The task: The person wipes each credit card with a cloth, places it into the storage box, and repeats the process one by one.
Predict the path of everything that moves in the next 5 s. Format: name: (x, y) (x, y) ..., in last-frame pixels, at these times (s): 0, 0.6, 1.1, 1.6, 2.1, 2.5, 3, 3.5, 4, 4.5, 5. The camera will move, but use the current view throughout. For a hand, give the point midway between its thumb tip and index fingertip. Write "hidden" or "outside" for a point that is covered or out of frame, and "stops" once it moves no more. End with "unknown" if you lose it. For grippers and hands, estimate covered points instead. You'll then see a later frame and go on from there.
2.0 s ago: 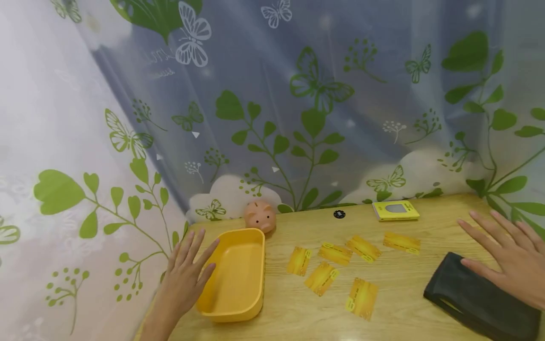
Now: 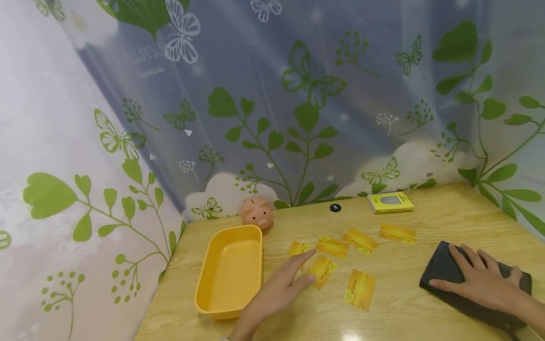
dark gray cloth: (473, 286) (473, 286) (473, 286) (473, 286) (473, 286) (473, 286) (473, 285) (462, 289) (448, 285) (436, 268) (413, 255)
yellow credit card: (360, 289) (360, 289) (361, 286) (369, 286) (368, 286) (367, 286) (367, 286) (368, 288) (367, 292) (361, 270) (352, 253)
left hand: (315, 257) (345, 275) (354, 280) (359, 286) (358, 286) (357, 283) (357, 281) (360, 283) (362, 283) (350, 259) (341, 248)

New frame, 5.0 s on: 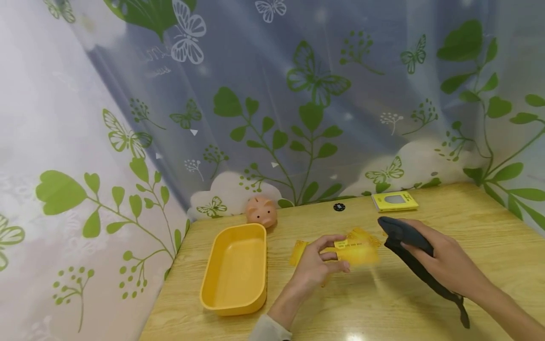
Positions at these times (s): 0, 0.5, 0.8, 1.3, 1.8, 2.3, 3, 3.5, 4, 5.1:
dark gray cloth: (417, 254) (389, 246) (380, 241) (372, 238) (357, 244) (354, 244) (358, 243) (367, 238) (380, 232) (374, 234)
yellow credit card: (356, 251) (353, 245) (349, 240) (341, 233) hidden hidden hidden (336, 228) (342, 225) (339, 224)
left hand: (345, 247) (345, 241) (345, 234) (343, 227) (337, 222) (337, 225) (338, 223) (336, 222) stops
right hand: (391, 230) (368, 221) (361, 216) (353, 216) (340, 229) (337, 229) (341, 229) (352, 223) (363, 217) (358, 219)

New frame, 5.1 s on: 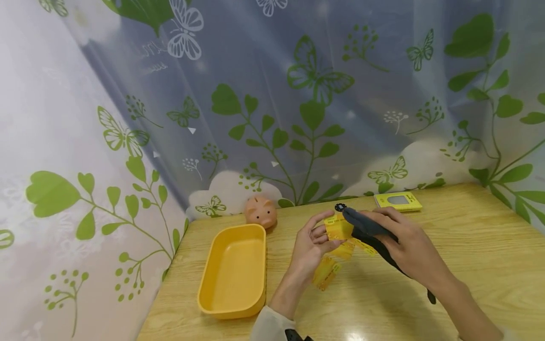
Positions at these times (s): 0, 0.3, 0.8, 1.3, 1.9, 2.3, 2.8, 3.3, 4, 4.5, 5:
dark gray cloth: (377, 238) (362, 242) (354, 248) (360, 242) (382, 238) (401, 229) (376, 240) (350, 254) (361, 244) (372, 240) (397, 231)
yellow credit card: (341, 226) (333, 232) (334, 233) (334, 235) (343, 227) (346, 226) (340, 228) (352, 222) (335, 237) (340, 232) (347, 227)
right hand: (361, 222) (349, 228) (339, 235) (344, 232) (363, 221) (381, 213) (357, 225) (336, 241) (346, 231) (355, 224) (375, 213)

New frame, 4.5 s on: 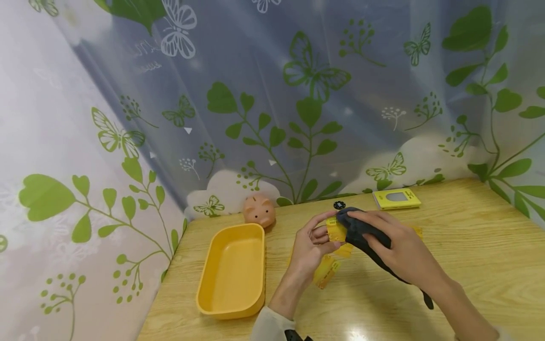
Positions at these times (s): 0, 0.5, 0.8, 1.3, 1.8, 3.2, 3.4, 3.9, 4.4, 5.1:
dark gray cloth: (370, 239) (395, 229) (398, 227) (396, 227) (396, 226) (397, 225) (396, 225) (395, 226) (395, 225) (370, 236)
yellow credit card: (338, 230) (345, 225) (343, 227) (340, 225) (342, 222) (337, 224) (333, 222) (333, 219) (338, 220) (339, 227)
left hand: (335, 225) (332, 224) (329, 222) (326, 221) (331, 219) (324, 219) (322, 219) (322, 222) (326, 215) (337, 221)
right hand: (353, 222) (373, 211) (378, 208) (377, 208) (376, 208) (378, 207) (378, 207) (377, 208) (377, 207) (354, 220)

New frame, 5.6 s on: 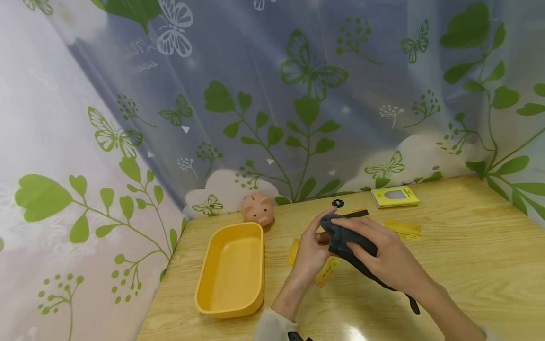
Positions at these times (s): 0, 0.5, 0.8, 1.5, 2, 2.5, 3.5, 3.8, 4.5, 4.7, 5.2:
dark gray cloth: (353, 246) (354, 247) (357, 244) (376, 232) (394, 223) (382, 229) (355, 247) (362, 240) (384, 228) (395, 223) (380, 228)
yellow credit card: (353, 216) (353, 216) (355, 214) (341, 226) (346, 223) (344, 226) (356, 215) (356, 212) (344, 226) (348, 225) (343, 226)
right hand: (338, 231) (338, 231) (341, 229) (358, 215) (377, 205) (364, 212) (339, 231) (344, 226) (366, 210) (377, 205) (362, 213)

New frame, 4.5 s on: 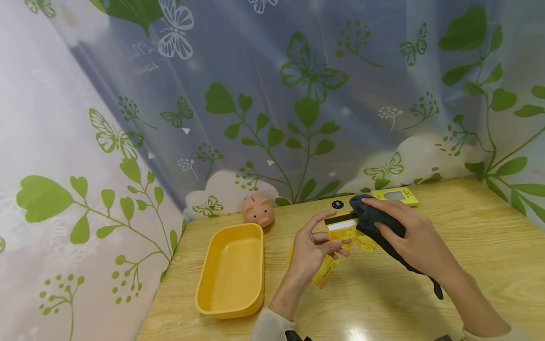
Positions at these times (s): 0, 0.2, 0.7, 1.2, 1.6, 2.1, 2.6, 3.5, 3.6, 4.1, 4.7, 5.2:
dark gray cloth: (383, 228) (394, 224) (379, 229) (352, 249) (353, 249) (362, 240) (378, 230) (395, 221) (395, 221) (400, 220) (416, 222) (427, 225)
yellow credit card: (344, 226) (347, 225) (342, 227) (353, 217) (353, 217) (334, 233) (341, 227) (340, 218) (338, 218) (310, 206) (273, 214) (225, 228)
left hand: (336, 223) (336, 223) (336, 223) (332, 225) (334, 225) (333, 222) (335, 222) (330, 216) (328, 215) (299, 203) (259, 212) (216, 222)
right hand: (366, 211) (376, 206) (362, 214) (337, 234) (337, 234) (347, 224) (362, 213) (378, 203) (378, 203) (383, 201) (397, 202) (407, 203)

